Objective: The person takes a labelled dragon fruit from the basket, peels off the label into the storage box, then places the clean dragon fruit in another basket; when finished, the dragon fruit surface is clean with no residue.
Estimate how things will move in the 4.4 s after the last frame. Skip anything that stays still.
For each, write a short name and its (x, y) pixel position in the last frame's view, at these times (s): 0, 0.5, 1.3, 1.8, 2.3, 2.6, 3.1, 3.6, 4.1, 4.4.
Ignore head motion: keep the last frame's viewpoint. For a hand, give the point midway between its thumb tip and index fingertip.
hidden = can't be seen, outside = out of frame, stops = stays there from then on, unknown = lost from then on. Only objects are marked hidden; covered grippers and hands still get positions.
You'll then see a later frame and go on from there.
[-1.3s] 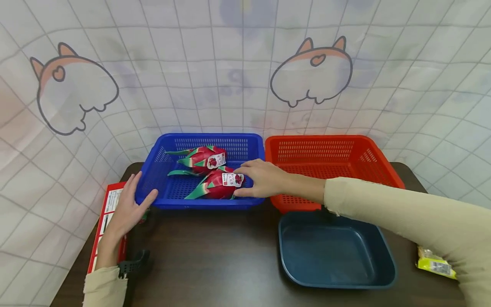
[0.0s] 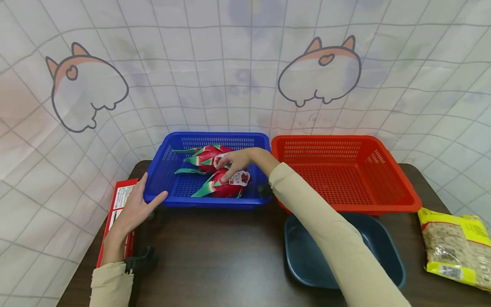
red dragon fruit with green leaves: (226, 183) (226, 183) (226, 184) (226, 184) (230, 173) (237, 165) (232, 176) (229, 214) (229, 239) (227, 248)
white fruit label sticker: (239, 178) (239, 178) (239, 181) (240, 182) (243, 170) (252, 163) (249, 176) (249, 214) (247, 236) (242, 246)
right hand: (220, 173) (219, 172) (221, 175) (222, 175) (225, 161) (233, 149) (230, 157) (227, 191) (226, 214) (226, 224)

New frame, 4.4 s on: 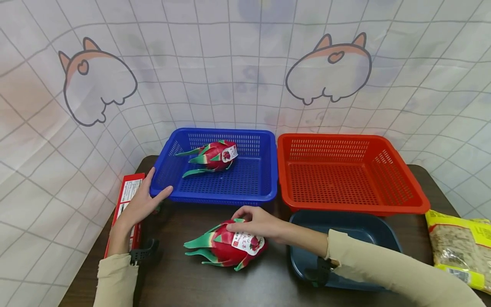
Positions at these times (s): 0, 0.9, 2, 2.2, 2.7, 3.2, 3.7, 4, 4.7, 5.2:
left hand: (164, 175) (165, 175) (235, 237) stops
right hand: (231, 221) (233, 227) (251, 243) (250, 242) stops

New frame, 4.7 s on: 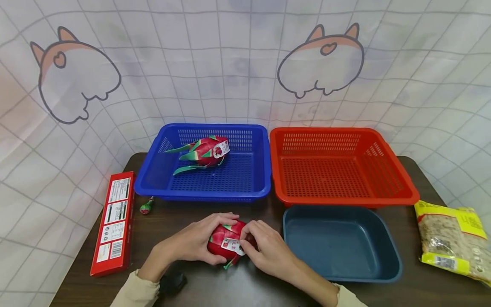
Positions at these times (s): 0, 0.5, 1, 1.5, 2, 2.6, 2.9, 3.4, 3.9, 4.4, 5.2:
white fruit label sticker: (234, 246) (235, 247) (235, 245) (257, 233) (296, 231) (304, 233) (301, 233) (299, 233) stops
right hand: (241, 237) (242, 238) (241, 235) (257, 222) (294, 222) (301, 226) (298, 226) (297, 227) (295, 232) (292, 234) (301, 236)

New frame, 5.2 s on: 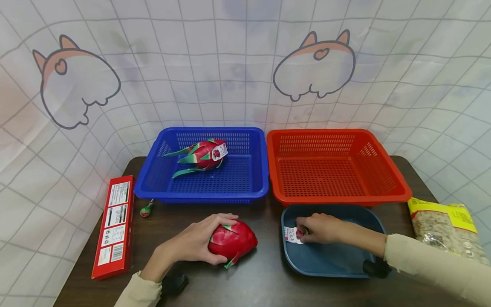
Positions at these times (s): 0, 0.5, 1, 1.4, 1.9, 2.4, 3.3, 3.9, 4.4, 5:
red dragon fruit with green leaves: (231, 240) (231, 241) (231, 241) (232, 241) (231, 242) (231, 242) (231, 242) (232, 241) (230, 235) (231, 213)
left hand: (232, 238) (232, 237) (232, 239) (231, 240) (230, 241) (230, 241) (231, 240) (234, 241) (230, 236) (234, 212)
right hand: (299, 235) (301, 230) (342, 198) (383, 177) (392, 174) (389, 175) (382, 180) stops

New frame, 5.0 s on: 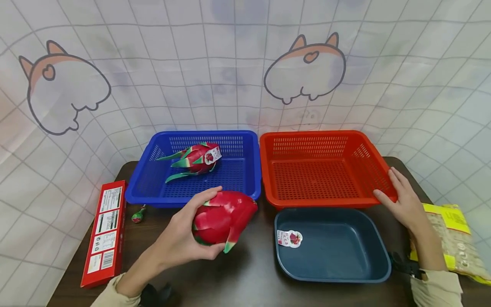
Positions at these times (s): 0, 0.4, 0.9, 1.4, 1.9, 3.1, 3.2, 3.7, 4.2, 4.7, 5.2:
red dragon fruit with green leaves: (221, 217) (263, 196) (327, 150) (341, 153) (336, 161) (331, 160) stops
left hand: (224, 216) (265, 197) (328, 152) (342, 152) (339, 160) (341, 153) (342, 152) (334, 172) (295, 191) (235, 184) (174, 177)

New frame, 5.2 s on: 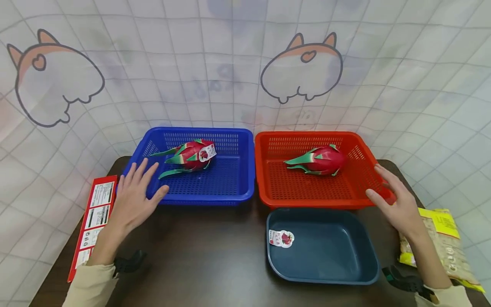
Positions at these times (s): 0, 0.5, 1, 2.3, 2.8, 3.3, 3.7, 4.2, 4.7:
right hand: (365, 179) (310, 184) (257, 174) (195, 148) (197, 148) (194, 149) (193, 150) (195, 151) (198, 152)

